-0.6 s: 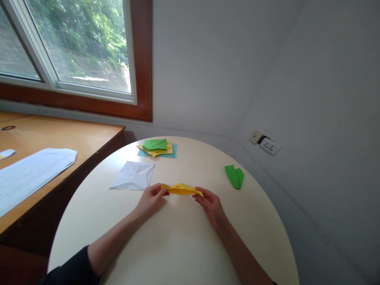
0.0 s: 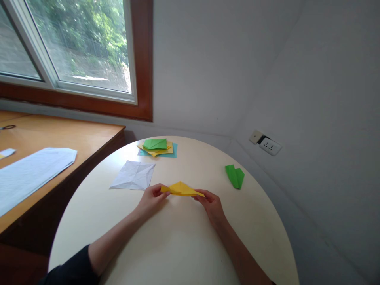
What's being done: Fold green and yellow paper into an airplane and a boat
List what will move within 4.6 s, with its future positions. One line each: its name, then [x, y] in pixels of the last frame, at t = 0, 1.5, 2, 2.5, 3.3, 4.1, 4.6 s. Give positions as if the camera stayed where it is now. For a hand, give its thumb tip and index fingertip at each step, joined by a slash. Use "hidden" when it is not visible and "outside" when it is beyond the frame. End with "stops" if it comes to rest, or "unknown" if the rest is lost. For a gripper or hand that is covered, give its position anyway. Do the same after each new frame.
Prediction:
left hand: [171, 192]/[170, 193] [167, 187]/[164, 194] [169, 188]/[167, 193] [170, 188]/[168, 192] [169, 189]/[166, 186] stops
right hand: [196, 195]/[195, 190] [194, 197]/[194, 196] [195, 194]/[198, 199] [196, 194]/[196, 193] [199, 192]/[204, 191] [200, 191]/[198, 188] [194, 194]/[194, 188]

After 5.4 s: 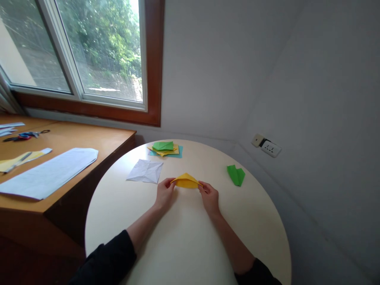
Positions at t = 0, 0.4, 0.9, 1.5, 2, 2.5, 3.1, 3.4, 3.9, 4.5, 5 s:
yellow folded paper: [186, 181] [193, 186] [192, 185] [188, 185] [188, 184] [189, 175] [192, 177] [194, 182] stops
left hand: [177, 181]/[178, 180] [183, 188]/[184, 184] [182, 187]/[184, 185] [180, 185]/[183, 183] [182, 185]/[185, 184] [189, 178]/[191, 179] [190, 178]/[194, 175] [192, 182]/[195, 174] [192, 184]/[194, 175] [192, 187]/[196, 175] [190, 183]/[195, 172]
right hand: [199, 185]/[198, 182] [205, 185]/[203, 183] [202, 185]/[203, 180] [197, 187]/[196, 182] [195, 187]/[193, 180] [196, 182]/[189, 171] [195, 178]/[197, 166] [194, 180]/[197, 167] [194, 179]/[193, 171] [196, 178]/[196, 171] [197, 178]/[197, 170]

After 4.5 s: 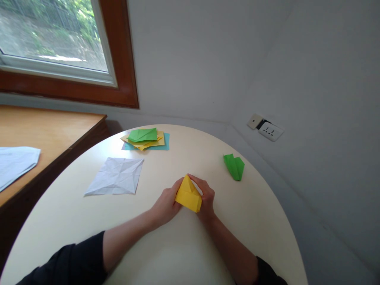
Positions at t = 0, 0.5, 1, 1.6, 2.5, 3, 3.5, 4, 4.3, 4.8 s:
yellow folded paper: [188, 195] [188, 191] [181, 186] [178, 187] [177, 186] [178, 185] [187, 182] [189, 181] [184, 184] [181, 191]
left hand: [183, 199]/[188, 179] [180, 194]/[186, 176] [180, 189]/[185, 174] [182, 183]/[186, 176] [180, 183]/[184, 173] [182, 183]/[185, 175] [181, 188]/[183, 171] [182, 185]/[181, 170] [184, 187]/[182, 169] [179, 183]/[182, 170]
right hand: [188, 186]/[188, 176] [190, 185]/[190, 173] [189, 186]/[184, 171] [188, 188]/[181, 171] [187, 188]/[179, 172] [190, 186]/[182, 170] [194, 182]/[194, 167] [198, 186]/[194, 168] [191, 187]/[187, 172] [189, 191]/[180, 177]

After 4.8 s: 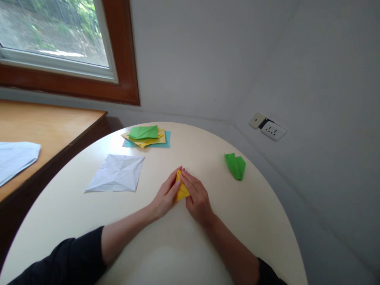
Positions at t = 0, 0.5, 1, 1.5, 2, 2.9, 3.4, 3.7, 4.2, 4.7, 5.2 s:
yellow folded paper: [182, 189] [182, 192] [183, 192] [182, 192] [182, 193] [174, 181] [172, 185] [173, 186] [183, 179] [185, 181] [185, 181]
left hand: [180, 181]/[183, 168] [178, 175]/[182, 175] [180, 175]/[181, 174] [179, 175]/[180, 175] [179, 175]/[181, 176] [171, 167]/[169, 170] [175, 168]/[173, 168] [175, 169]/[173, 167] [171, 173]/[172, 166] [175, 186]/[183, 182] [177, 188]/[183, 182]
right hand: [191, 189]/[181, 175] [188, 190]/[181, 179] [187, 190]/[180, 179] [187, 190]/[179, 181] [188, 191]/[179, 181] [198, 179]/[197, 170] [181, 194]/[179, 175] [181, 196]/[178, 175] [187, 186]/[183, 182] [195, 186]/[187, 180] [197, 189]/[187, 178]

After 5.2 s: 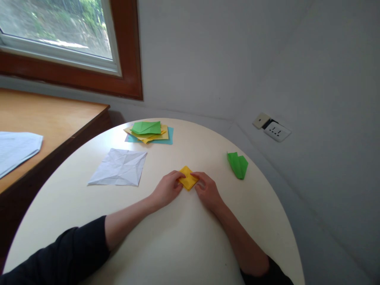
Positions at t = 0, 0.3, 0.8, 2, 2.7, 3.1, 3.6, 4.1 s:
yellow folded paper: [188, 178] [188, 181] [188, 183] stops
right hand: [199, 186]/[190, 175] [198, 185]/[189, 174] [196, 179]/[191, 174] [194, 180]/[190, 174] [195, 180]/[189, 180] [194, 181]/[187, 179] stops

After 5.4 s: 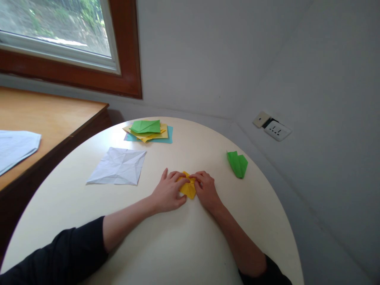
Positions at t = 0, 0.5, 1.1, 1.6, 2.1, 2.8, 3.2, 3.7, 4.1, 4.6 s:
yellow folded paper: [188, 185] [188, 185] [186, 183] [185, 183] [186, 176] [188, 176] [190, 174] [195, 172] stops
left hand: [184, 197]/[191, 184] [181, 188]/[188, 180] [179, 185]/[185, 177] [179, 184]/[184, 176] [188, 183]/[188, 178] [183, 180]/[188, 177] [182, 177]/[188, 174] [179, 170]/[182, 160] [178, 172]/[175, 153] [178, 171]/[172, 153]
right hand: [197, 181]/[188, 178] [197, 183]/[187, 178] [197, 186]/[185, 177] [185, 193]/[183, 180] [191, 181]/[186, 180] [194, 180]/[192, 175] [198, 176]/[197, 174] [203, 172]/[202, 170] stops

